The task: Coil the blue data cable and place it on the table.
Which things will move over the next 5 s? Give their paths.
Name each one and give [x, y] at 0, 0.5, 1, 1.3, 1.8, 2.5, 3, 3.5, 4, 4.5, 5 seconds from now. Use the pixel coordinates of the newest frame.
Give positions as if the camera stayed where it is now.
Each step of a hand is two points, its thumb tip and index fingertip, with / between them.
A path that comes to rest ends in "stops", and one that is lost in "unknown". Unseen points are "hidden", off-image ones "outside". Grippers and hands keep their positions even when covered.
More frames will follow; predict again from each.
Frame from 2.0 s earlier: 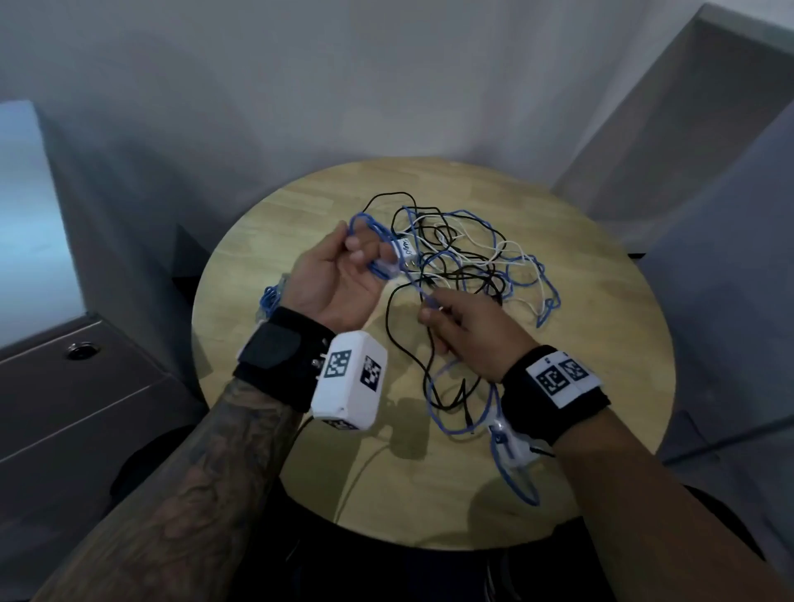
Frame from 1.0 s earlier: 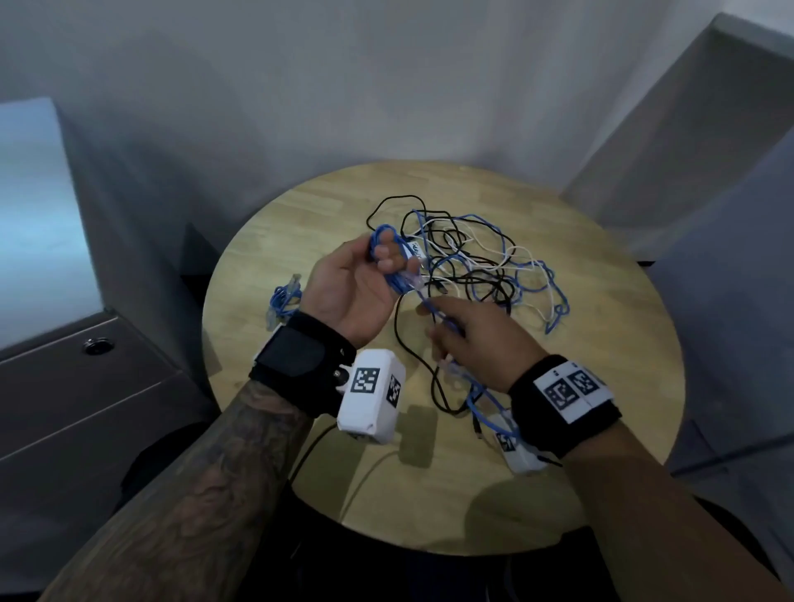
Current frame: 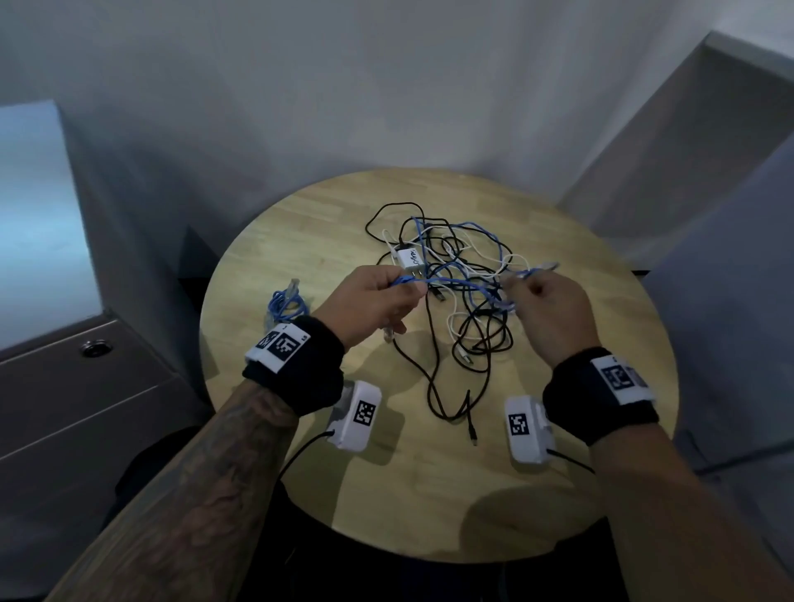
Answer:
blue data cable: [419, 281] [435, 286] [399, 266] [392, 271] [441, 303] [433, 294] [442, 306] [424, 292] [444, 303] [442, 291] [443, 316]
left hand: [420, 286]/[410, 304] [436, 288]/[420, 312] [376, 240]/[388, 236] [392, 257]/[404, 266] [434, 293]/[427, 318] [419, 258]/[417, 284] [430, 275]/[438, 301] [404, 259]/[407, 279] [422, 267]/[426, 291] [420, 272]/[440, 291] [457, 303]/[459, 309]
right hand: [507, 269]/[525, 310] [454, 291]/[447, 276] [410, 329]/[399, 315] [394, 351]/[395, 361] [465, 313]/[468, 317] [441, 310]/[436, 319] [450, 311]/[472, 322] [479, 286]/[474, 281] [470, 291]/[467, 283] [419, 302]/[445, 290] [481, 262]/[461, 285]

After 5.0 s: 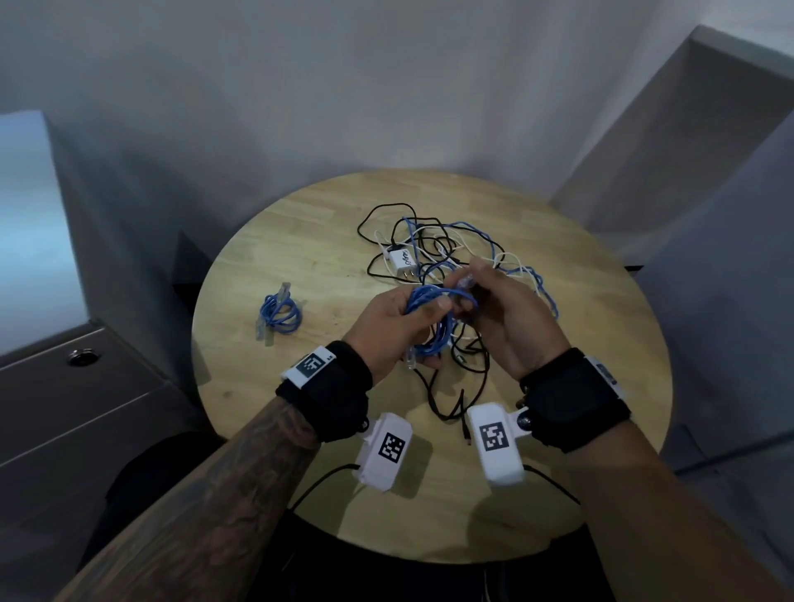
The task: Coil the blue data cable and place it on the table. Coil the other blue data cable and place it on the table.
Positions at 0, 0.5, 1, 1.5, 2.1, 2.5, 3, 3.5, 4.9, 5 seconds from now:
blue data cable: [432, 317] [459, 354] [423, 302] [427, 303] [433, 301] [424, 299] [437, 317] [414, 300] [384, 315] [361, 284]
left hand: [446, 303]/[449, 309] [464, 330]/[465, 343] [419, 276]/[424, 288] [424, 279]/[435, 283] [428, 278]/[442, 281] [434, 286]/[438, 286] [441, 310]/[444, 299] [406, 287]/[423, 279] [376, 264]/[380, 262] [353, 248]/[354, 249]
right hand: [468, 262]/[449, 285] [577, 221]/[550, 252] [456, 288]/[453, 261] [458, 286]/[456, 280] [460, 267]/[456, 280] [455, 270]/[449, 273] [472, 261]/[461, 276] [457, 290]/[454, 284] [435, 271]/[427, 276] [455, 249]/[451, 256]

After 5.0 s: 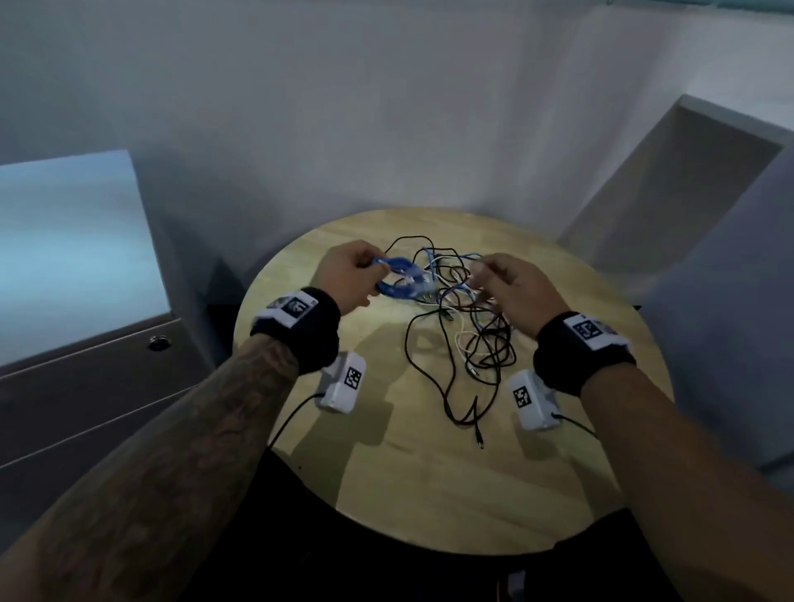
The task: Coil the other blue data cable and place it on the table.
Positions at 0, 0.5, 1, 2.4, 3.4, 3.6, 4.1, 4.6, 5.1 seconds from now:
blue data cable: [402, 278] [346, 269] [346, 286] stops
blue data cable: [449, 263] [449, 263] [473, 243] [549, 209] [546, 223] [550, 222] [603, 167] [557, 210] [600, 180]
tangle of black and white cables: [459, 320] [459, 320] [459, 320] [470, 345] [470, 341] [470, 341] [467, 341] [471, 341] [465, 346]
left hand: [386, 263]/[386, 265] [332, 270]/[326, 276] [347, 260]/[326, 248] [482, 265]/[483, 270] [484, 261]/[489, 265] [481, 268]/[485, 270] [496, 294]/[491, 266] [495, 261]/[503, 269] [484, 291]/[491, 292]
right hand: [472, 266]/[468, 273] [479, 294]/[475, 286] [490, 264]/[486, 267] [527, 237]/[542, 228] [501, 261]/[505, 257] [509, 257]/[508, 268] [561, 204]/[555, 197] [511, 245]/[500, 246] [551, 191]/[556, 194]

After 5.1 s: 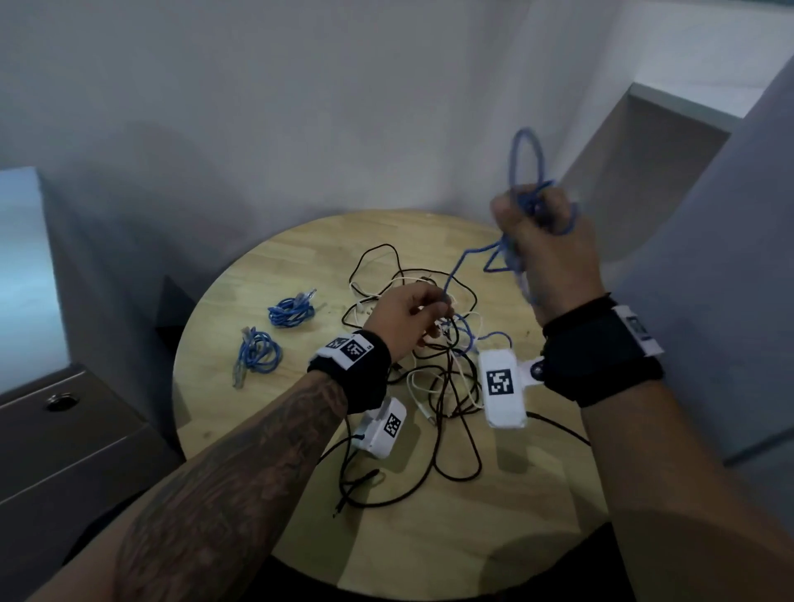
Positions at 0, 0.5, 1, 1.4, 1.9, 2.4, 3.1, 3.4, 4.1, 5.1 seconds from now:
blue data cable: [524, 223] [474, 281] [480, 280] [470, 297] [534, 242] [525, 243] [495, 245] [543, 220] [514, 256] [483, 310]
tangle of black and white cables: [429, 360] [429, 361] [430, 360] [432, 360] [430, 357] [436, 354] [430, 365] [430, 365] [428, 365] [441, 308]
left hand: [441, 306]/[449, 306] [446, 293]/[453, 291] [447, 299]/[454, 305] [448, 296]/[452, 296] [456, 333]/[453, 328] [466, 320]/[468, 319] [466, 311]/[467, 312] [444, 309]/[453, 310] [422, 323]/[406, 294] [442, 337]/[436, 327]
right hand: [499, 200]/[504, 203] [456, 273]/[477, 295] [464, 283]/[462, 276] [460, 299]/[466, 310] [520, 221]/[526, 239] [505, 230]/[511, 242] [473, 242]/[473, 243] [519, 207]/[525, 215] [506, 245]/[506, 260] [474, 301]/[472, 308]

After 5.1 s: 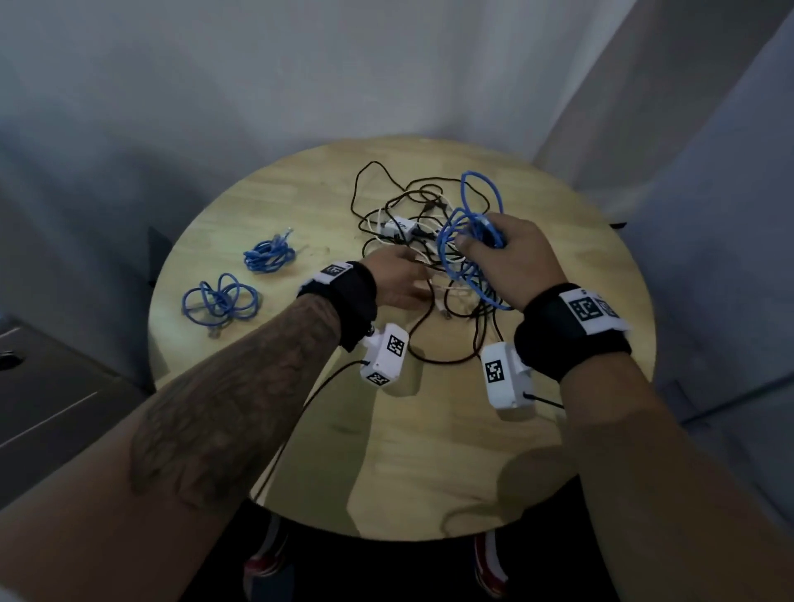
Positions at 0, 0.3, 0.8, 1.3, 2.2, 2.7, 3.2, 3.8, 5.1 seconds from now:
blue data cable: [471, 242] [444, 251] [421, 308] [382, 304] [371, 299] [390, 273] [354, 271] [356, 266] [341, 264]
tangle of black and white cables: [424, 242] [389, 235] stops
left hand: [430, 275]/[424, 266] [401, 263]/[412, 277] [328, 266]/[345, 273] [347, 249]/[364, 251] [356, 241]/[370, 232] [369, 245]/[390, 244] [337, 233]/[351, 231] [329, 217]/[343, 207] [318, 220]/[333, 220]
right hand: [461, 231]/[459, 241] [428, 258]/[426, 260] [432, 317]/[447, 263] [381, 279]/[375, 279] [370, 311]/[379, 330] [402, 263]/[382, 254] [374, 283]/[385, 303] [373, 295]/[371, 314] [367, 309]/[368, 327]

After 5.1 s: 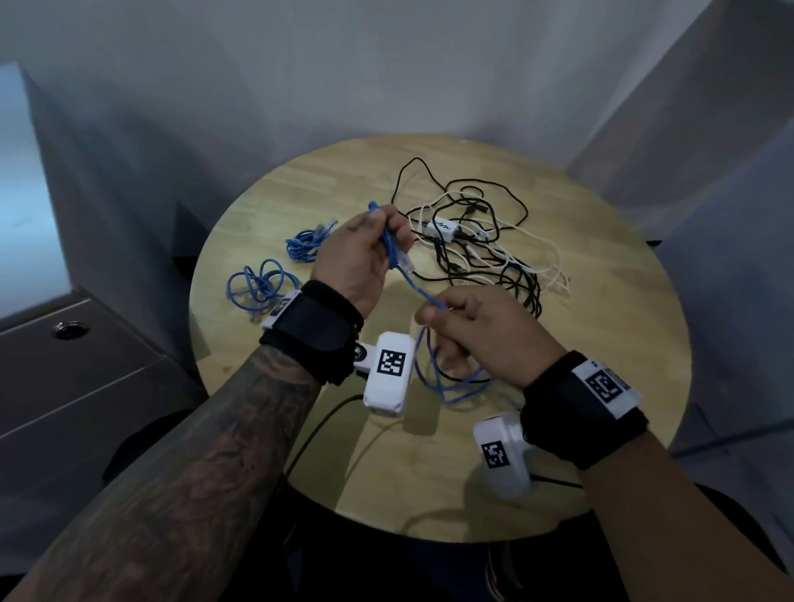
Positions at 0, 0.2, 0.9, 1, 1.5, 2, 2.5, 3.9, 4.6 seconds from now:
blue data cable: [402, 263] [442, 256] [396, 246] [393, 248] [452, 264] [427, 242] [448, 267] [442, 272] [462, 268]
left hand: [381, 217]/[397, 218] [418, 244]/[428, 256] [377, 209]/[400, 212] [383, 214]/[401, 221] [434, 245]/[466, 263] [419, 236]/[432, 249] [431, 226]/[448, 253] [431, 224]/[435, 259] [451, 244]/[457, 265]
right hand: [427, 311]/[425, 328] [472, 254]/[457, 274] [431, 311]/[429, 331] [427, 309]/[434, 332] [484, 241]/[475, 258] [432, 298]/[440, 316] [472, 257]/[451, 257] [462, 265]/[446, 257] [472, 263]/[467, 260]

